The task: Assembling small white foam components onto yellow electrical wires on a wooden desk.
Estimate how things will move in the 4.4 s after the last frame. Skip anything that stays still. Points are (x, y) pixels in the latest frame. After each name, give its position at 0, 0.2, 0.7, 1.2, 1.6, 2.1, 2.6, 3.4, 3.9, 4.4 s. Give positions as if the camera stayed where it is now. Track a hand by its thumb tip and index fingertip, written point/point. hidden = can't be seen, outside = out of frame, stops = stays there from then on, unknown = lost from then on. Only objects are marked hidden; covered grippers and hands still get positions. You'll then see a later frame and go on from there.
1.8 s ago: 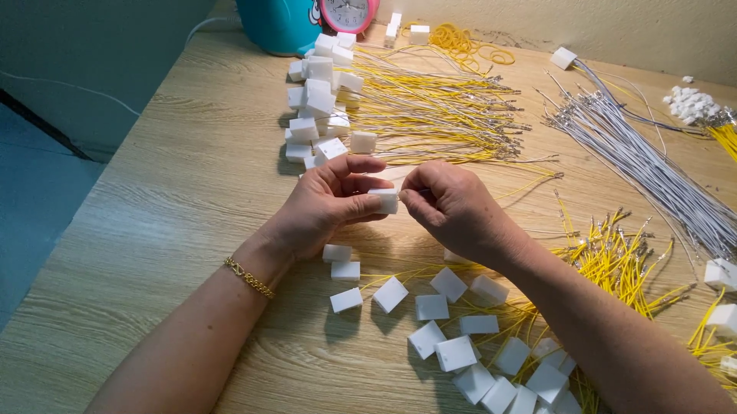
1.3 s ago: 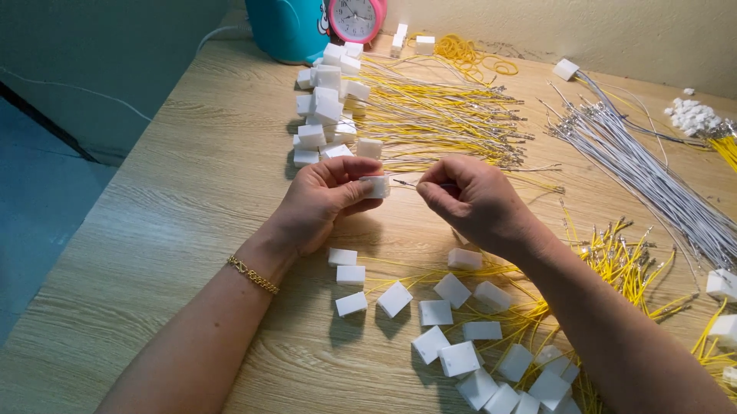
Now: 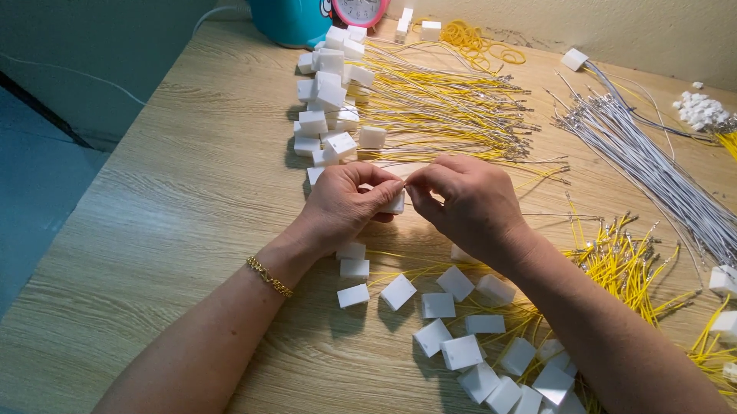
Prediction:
white connector block with yellow wire: (393, 202) (393, 203) (393, 206) (390, 206) (384, 198) (379, 189) (386, 181) (387, 184) (391, 185) (397, 191)
grey wire with metal terminals: (405, 184) (406, 184) (404, 187) (401, 180) (403, 179) (406, 172) (424, 177) (424, 181) (418, 179) (413, 183)
left hand: (401, 184)/(404, 183) (401, 184)/(402, 184) (404, 186)/(403, 186) (405, 183)/(401, 186) (395, 178)/(394, 182) (383, 165)/(387, 170) (383, 179)/(394, 160) (383, 183)/(394, 160) (388, 186)/(397, 166) (393, 192)/(403, 172)
right hand: (414, 183)/(412, 187) (412, 183)/(415, 189) (411, 182)/(420, 190) (406, 183)/(420, 190) (409, 177)/(411, 175) (423, 179)/(419, 174) (440, 170)/(443, 179) (440, 173)/(446, 185) (430, 175)/(430, 182) (420, 179)/(420, 185)

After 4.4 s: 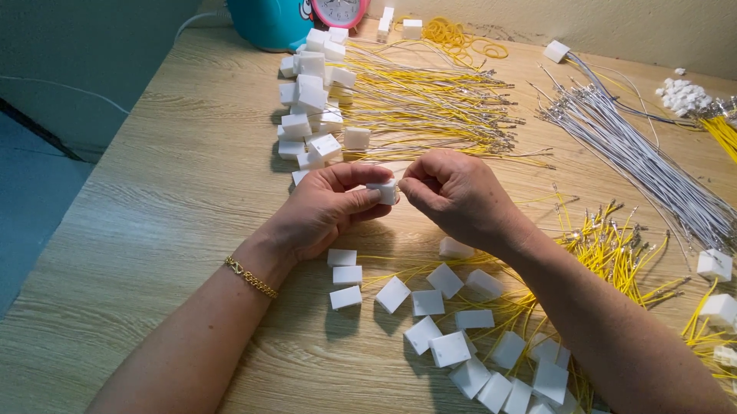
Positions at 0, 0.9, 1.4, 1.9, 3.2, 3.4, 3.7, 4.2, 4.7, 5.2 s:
white connector block with yellow wire: (383, 192) (383, 191) (384, 188) (386, 196) (360, 165) (317, 136) (314, 128) (311, 130) stops
grey wire with metal terminals: (398, 184) (397, 182) (398, 179) (399, 185) (402, 168) (405, 144) (406, 137) hidden hidden hidden
white connector block with yellow wire: (342, 258) (342, 258) (342, 258) (342, 258) (342, 258) (342, 258) (342, 258) (342, 258) (357, 246) (366, 241)
left hand: (380, 193)/(388, 173) (376, 187)/(388, 171) (376, 183)/(387, 169) (378, 188)/(392, 178) (352, 158)/(361, 142) (311, 133)/(316, 119) (312, 122)/(311, 109) (331, 135)/(331, 116) (381, 262)/(379, 256) (387, 247)/(386, 247)
right hand: (405, 179)/(406, 185) (404, 177)/(401, 183) (405, 178)/(403, 181) (401, 186)/(409, 194) (414, 187)/(416, 200) (469, 161)/(465, 174) (494, 143)/(489, 157) (450, 225)/(470, 210) (450, 253)/(455, 251) (433, 253)/(442, 245)

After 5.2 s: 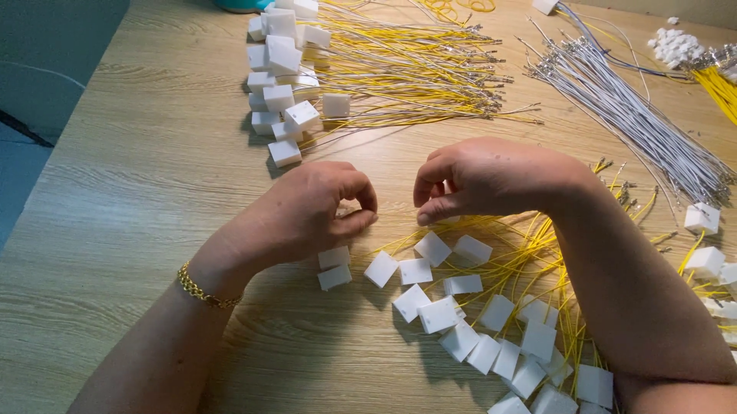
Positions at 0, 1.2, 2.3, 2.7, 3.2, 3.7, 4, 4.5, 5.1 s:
white connector block with yellow wire: (348, 212) (316, 150) (334, 165) (340, 171) (339, 174) stops
left hand: (370, 216)/(368, 216) (314, 160)/(332, 100) (394, 182)/(399, 169) (377, 159)/(380, 155) (375, 158)/(378, 153) (379, 161)/(386, 155) (379, 164)/(384, 159) (385, 165)/(382, 159) (379, 160)/(384, 160)
right hand: (417, 220)/(427, 211) (516, 143)/(522, 157) (431, 116)/(370, 129) (400, 163)/(386, 141) (404, 148)/(398, 148) (405, 139)/(409, 157) (403, 143)/(403, 156) (399, 142)/(402, 150) (400, 142)/(397, 152)

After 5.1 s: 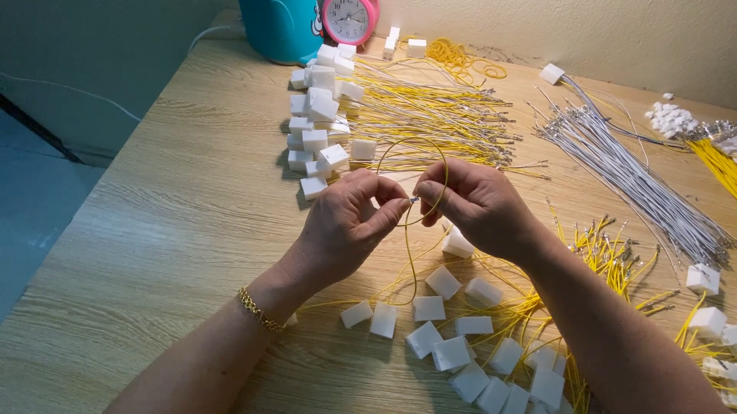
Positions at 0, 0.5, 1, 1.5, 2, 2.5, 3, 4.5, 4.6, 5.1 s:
white connector block with yellow wire: (368, 210) (370, 211) (365, 209) (361, 206) (361, 204) (358, 205) (364, 211) (375, 220) (375, 215) (372, 193)
left hand: (402, 200)/(406, 200) (400, 199)/(404, 200) (404, 202)/(408, 204) (401, 191)/(401, 194) (402, 187)/(401, 192) (403, 192)/(406, 197) (402, 199)/(406, 199) (418, 221)/(426, 198) (391, 191)/(395, 194) (376, 190)/(387, 170)
right hand: (421, 186)/(417, 194) (417, 187)/(416, 197) (417, 191)/(410, 199) (402, 203)/(401, 206) (399, 207)/(400, 211) (403, 205)/(400, 207) (413, 192)/(414, 196) (462, 187)/(450, 171) (508, 146)/(499, 123) (582, 118)/(581, 98)

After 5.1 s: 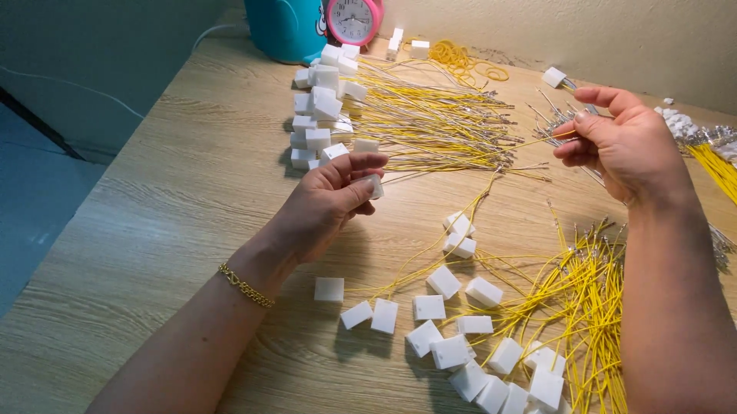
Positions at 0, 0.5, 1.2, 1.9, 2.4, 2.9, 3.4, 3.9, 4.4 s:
white connector block with yellow wire: (371, 186) (368, 177) (362, 172) (370, 176) (389, 182) (389, 186) (396, 148) (397, 155) (383, 141)
grey wire with metal terminals: hidden hidden hidden (556, 132) (476, 149) (426, 173) (408, 138) stops
left hand: (375, 183)/(386, 164) (362, 178)/(372, 161) (354, 179)/(366, 157) (363, 180)/(373, 158) (389, 154)/(397, 165) (396, 155)/(397, 174) (395, 121)/(400, 133) (395, 129)/(401, 142) (375, 133)/(385, 122)
right hand: (578, 116)/(577, 97) (553, 163)/(558, 177) (596, 135)/(596, 133) (556, 132)/(556, 140) (483, 147)/(488, 145) (438, 169)/(451, 166) (413, 143)/(417, 137) (416, 133)/(421, 134) (428, 134)/(430, 134)

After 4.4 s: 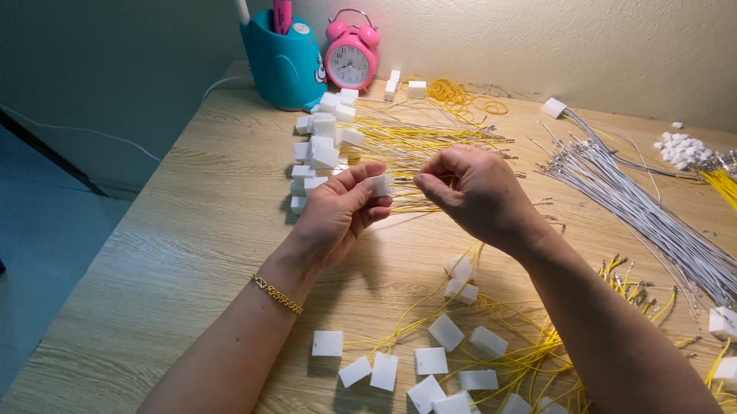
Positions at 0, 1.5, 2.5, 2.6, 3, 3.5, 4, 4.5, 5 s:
white connector block with yellow wire: (379, 185) (389, 187) (394, 186) (396, 189) (394, 187) (396, 193) stops
grey wire with metal terminals: (408, 181) (418, 183) (430, 182) (431, 182) (435, 172) (425, 189) (426, 185) (419, 191) (419, 189)
left hand: (370, 179)/(381, 166) (375, 186)/(390, 166) (391, 197)/(395, 171) (388, 199)/(395, 173) (386, 194)/(391, 165) (389, 204)/(397, 175) (386, 194)/(397, 171) stops
right hand: (422, 180)/(424, 179) (430, 184)/(431, 185) (443, 181)/(441, 183) (445, 178)/(443, 182) (451, 175)/(448, 177) (436, 190)/(441, 195) (437, 184)/(442, 190) (425, 188)/(430, 191) (425, 188)/(428, 192)

